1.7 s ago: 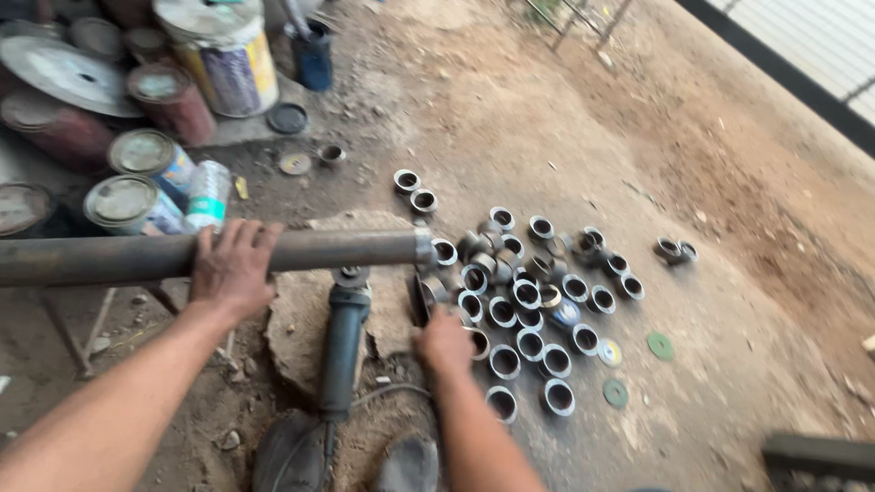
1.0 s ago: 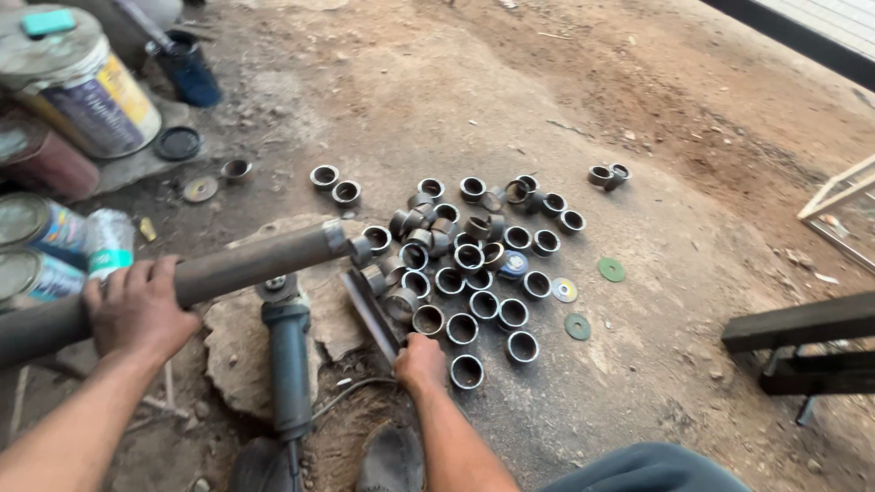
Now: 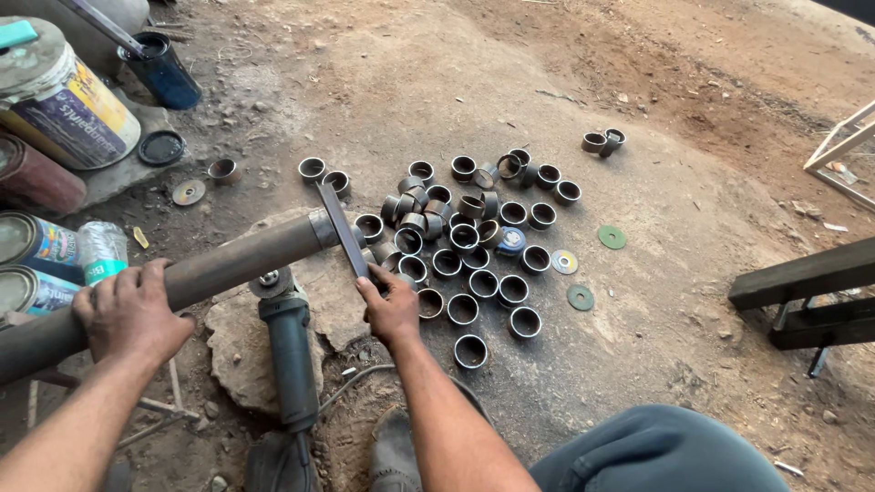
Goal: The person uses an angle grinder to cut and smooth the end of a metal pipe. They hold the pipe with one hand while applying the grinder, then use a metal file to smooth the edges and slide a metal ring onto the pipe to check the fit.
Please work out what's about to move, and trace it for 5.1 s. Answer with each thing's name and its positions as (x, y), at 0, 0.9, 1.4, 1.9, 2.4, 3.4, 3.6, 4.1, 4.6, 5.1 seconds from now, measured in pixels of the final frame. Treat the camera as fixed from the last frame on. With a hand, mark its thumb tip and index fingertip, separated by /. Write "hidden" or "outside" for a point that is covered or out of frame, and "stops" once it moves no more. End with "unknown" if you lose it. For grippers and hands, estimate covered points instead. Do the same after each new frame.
long steel pipe: (167, 288) (171, 291) (169, 292) (164, 295) (163, 296) (160, 298) (153, 303) (136, 308) (104, 315) (108, 313)
angle iron bar: (360, 273) (355, 265) (361, 268) (362, 260) (364, 270) (358, 261) (362, 263) (436, 296) (446, 309) (446, 309)
left hand: (187, 322)/(159, 260) (174, 319)/(173, 273) (178, 320)/(182, 267) (196, 320)/(205, 274) (210, 312)/(209, 255) (213, 304)/(205, 252) (213, 304)/(206, 254) (214, 300)/(208, 253) (203, 294)/(207, 248) (211, 294)/(212, 247)
right hand: (359, 278)/(367, 262) (358, 278)/(369, 260) (360, 284)/(368, 266) (361, 276)/(370, 257) (364, 281)/(375, 265) (358, 273)/(370, 253) (363, 274)/(374, 256) (429, 301)/(447, 281) (389, 308)/(402, 287) (305, 340)/(327, 327)

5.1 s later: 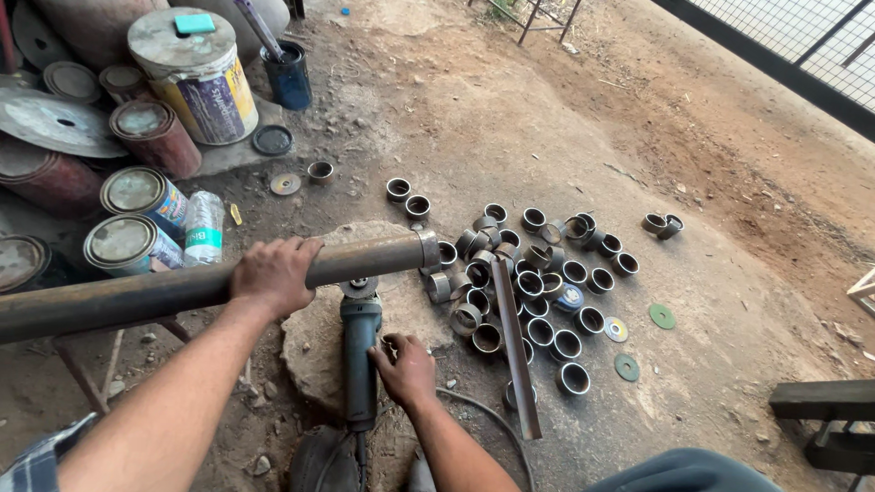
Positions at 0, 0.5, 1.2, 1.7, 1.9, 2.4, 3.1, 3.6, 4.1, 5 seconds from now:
long steel pipe: (219, 283) (222, 281) (220, 281) (208, 287) (206, 288) (199, 291) (191, 298) (196, 299) (203, 297) (208, 295)
small white chalk piece: (404, 391) (404, 391) hidden hidden hidden hidden (431, 233) (429, 238) stops
right hand: (372, 349)/(389, 341) (451, 336)/(458, 331) (414, 384)/(410, 378) (409, 384)/(406, 380) (406, 386)/(407, 383) (424, 382)/(431, 382) (437, 228)/(432, 226) (433, 231)/(430, 233) (427, 234)/(426, 235) (420, 232)/(428, 237)

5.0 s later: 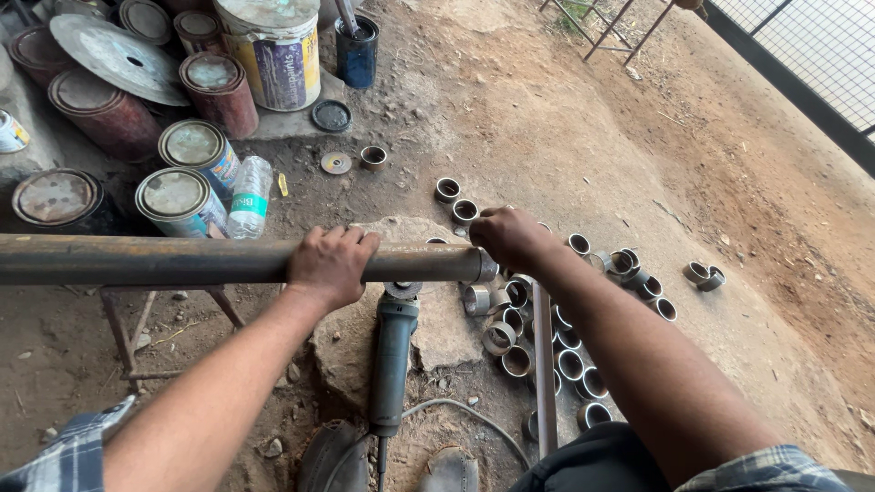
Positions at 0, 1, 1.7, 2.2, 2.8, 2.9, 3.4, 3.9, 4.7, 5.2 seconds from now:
long steel pipe: (249, 261) (269, 264) (266, 265) (256, 259) (252, 258) (251, 259) (258, 259) (259, 262) (255, 258) (257, 265)
left hand: (348, 268)/(369, 240) (350, 253)/(371, 242) (355, 251)/(374, 239) (356, 263)/(378, 238) (343, 274)/(369, 246) (345, 273)/(375, 239) (348, 252)/(379, 234) (354, 265)/(385, 235) (346, 276)/(375, 244) (359, 254)/(381, 239)

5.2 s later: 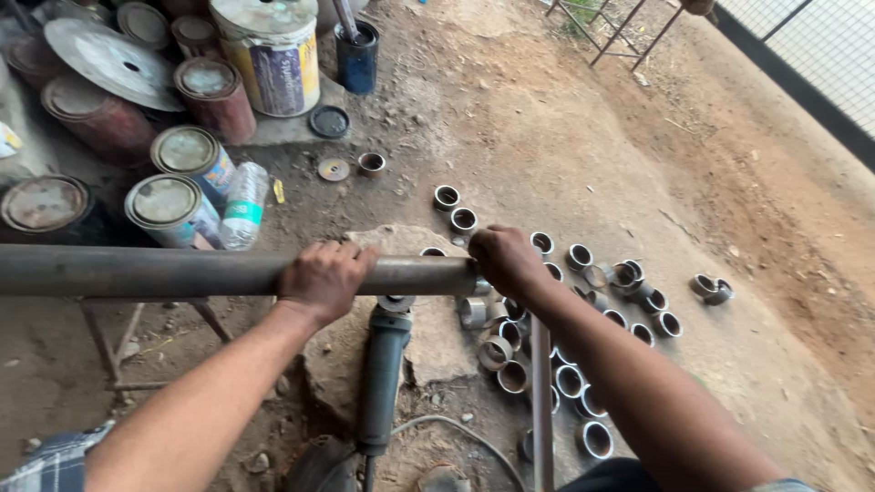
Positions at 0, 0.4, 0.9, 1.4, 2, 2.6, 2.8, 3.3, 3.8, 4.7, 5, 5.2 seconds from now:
long steel pipe: (245, 273) (250, 262) (243, 272) (243, 273) (248, 269) (257, 273) (226, 279) (204, 284) (189, 279) (247, 272) (261, 263) (263, 270)
small white chalk piece: hidden hidden hidden hidden hidden (489, 366) (449, 417) stops
left hand: (350, 263)/(372, 249) (342, 295)/(371, 252) (356, 264)/(376, 247) (344, 297)/(369, 258) (348, 297)/(370, 258) (355, 295)/(373, 265) (355, 297)/(375, 237) (316, 294)/(350, 236) (277, 284)/(320, 223) (319, 283)/(335, 245) (320, 285)/(334, 246) (315, 280)/(334, 240)
right hand: (471, 246)/(473, 251) (473, 248)/(472, 254) (472, 250)/(475, 254) (469, 251)/(470, 259) (467, 253)/(470, 260) (472, 406)/(472, 401) (482, 387)/(459, 376) (496, 390)/(485, 372) (482, 340)/(482, 285) (567, 312)/(573, 298) (584, 370)/(588, 330) (574, 362)/(576, 314)

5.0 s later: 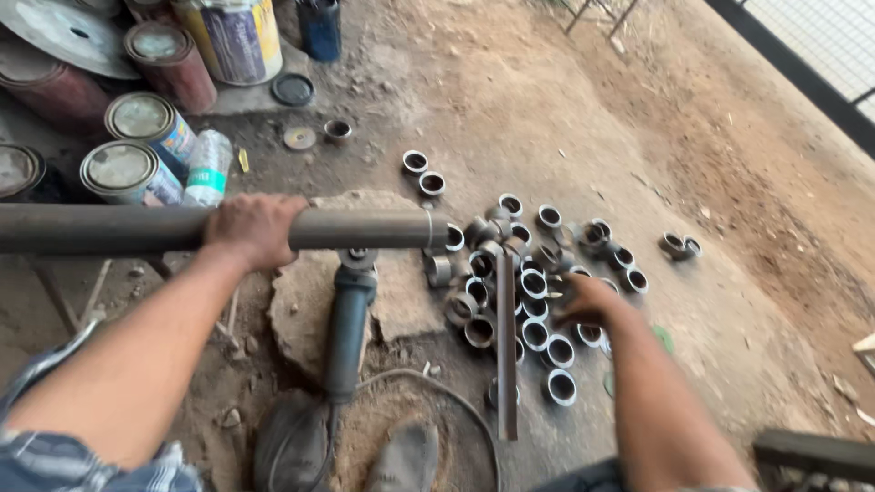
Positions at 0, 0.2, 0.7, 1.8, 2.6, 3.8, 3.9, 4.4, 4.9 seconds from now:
long steel pipe: (223, 230) (224, 236) (186, 240) (143, 247) (143, 247) (143, 247) (143, 247) (109, 252) (161, 240)
angle grinder: (349, 323) (349, 323) (349, 323) (348, 301) (487, 301) (508, 291) (506, 292) (485, 305) (474, 298)
left hand: (290, 254)/(301, 215) (284, 249)/(301, 209) (298, 257)/(296, 198) (370, 335)/(332, 304) (493, 355)/(480, 305) (510, 376)/(485, 305) (508, 376)/(483, 305) (358, 310)/(364, 261) (265, 232)/(284, 217)
right hand: (561, 323)/(565, 286) (549, 316)/(551, 271) (537, 290)/(536, 238) (494, 329)/(492, 285) (522, 280)/(518, 308) (536, 248)/(496, 260) (510, 256)/(489, 271) (469, 291)/(479, 281) (454, 290)/(468, 290)

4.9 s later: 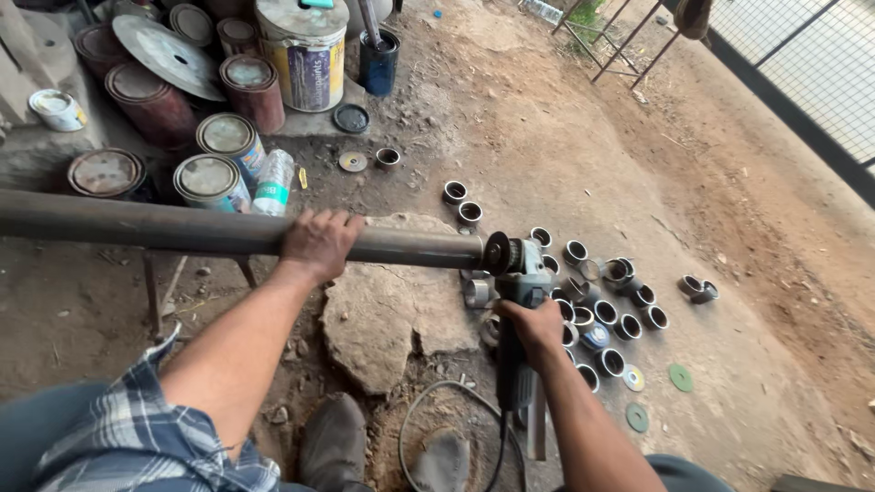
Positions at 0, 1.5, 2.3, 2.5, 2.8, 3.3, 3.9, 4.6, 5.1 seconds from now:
angle grinder: (520, 314) (518, 316) (518, 316) (517, 317) (516, 316) (567, 265) (542, 314) (531, 314) (533, 313)
right hand: (497, 307)/(507, 310) (498, 310)/(511, 312) (496, 309)/(509, 311) (497, 310)/(509, 311) (495, 307)/(504, 308) (556, 255)/(559, 249) (522, 305)/(532, 302) (508, 308)/(521, 309) (510, 307)/(526, 307)

